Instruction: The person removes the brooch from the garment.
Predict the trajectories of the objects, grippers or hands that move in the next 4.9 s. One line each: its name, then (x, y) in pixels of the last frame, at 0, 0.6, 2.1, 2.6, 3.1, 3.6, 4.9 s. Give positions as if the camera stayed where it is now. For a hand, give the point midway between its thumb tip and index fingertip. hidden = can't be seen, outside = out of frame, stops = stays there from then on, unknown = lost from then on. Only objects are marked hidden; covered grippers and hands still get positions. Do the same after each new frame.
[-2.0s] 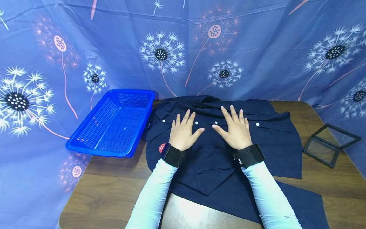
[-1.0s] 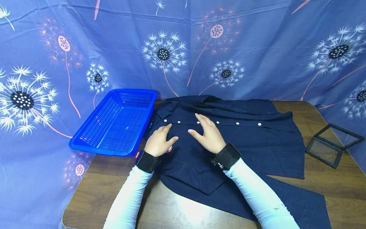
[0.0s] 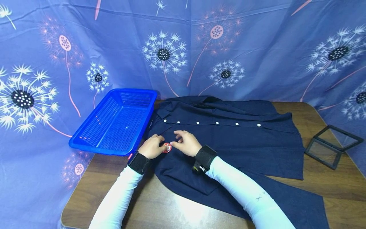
right hand: (176, 138) (172, 146) (172, 148) (173, 148) (172, 148) stops

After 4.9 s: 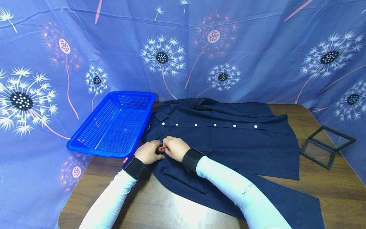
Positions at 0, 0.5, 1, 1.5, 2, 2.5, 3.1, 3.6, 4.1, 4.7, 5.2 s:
round red brooch: (162, 149) (161, 151) (161, 153) (163, 153) (162, 154) (162, 154) (164, 155) (165, 156) (164, 157) (163, 156) hidden
right hand: (168, 149) (168, 153) (168, 154) (168, 156) (168, 157) (168, 158) stops

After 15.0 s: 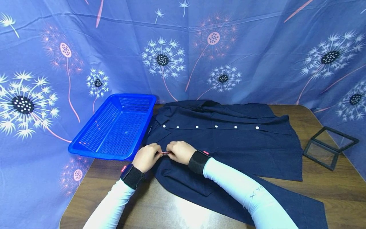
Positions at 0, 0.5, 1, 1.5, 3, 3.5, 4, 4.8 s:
round red brooch: (165, 153) (165, 152) (165, 154) (166, 155) (166, 155) (170, 151) (179, 142) (202, 128)
right hand: (172, 155) (171, 154) (172, 153) (172, 154) (173, 154) (177, 151) (187, 142) (210, 129)

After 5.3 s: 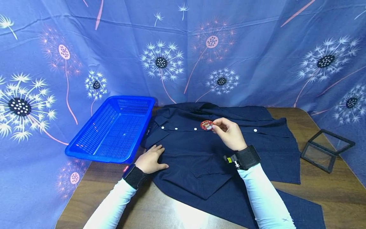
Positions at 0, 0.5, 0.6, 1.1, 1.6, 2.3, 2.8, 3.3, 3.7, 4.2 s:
round red brooch: (207, 125) (207, 123) (207, 123) (207, 123) (206, 125) (202, 127) (200, 129) (199, 131) stops
left hand: (169, 158) (171, 155) (172, 154) (185, 146) (195, 135) (199, 130) (199, 130) (197, 132) stops
right hand: (216, 126) (217, 124) (216, 125) (217, 126) (216, 127) (213, 130) (211, 132) stops

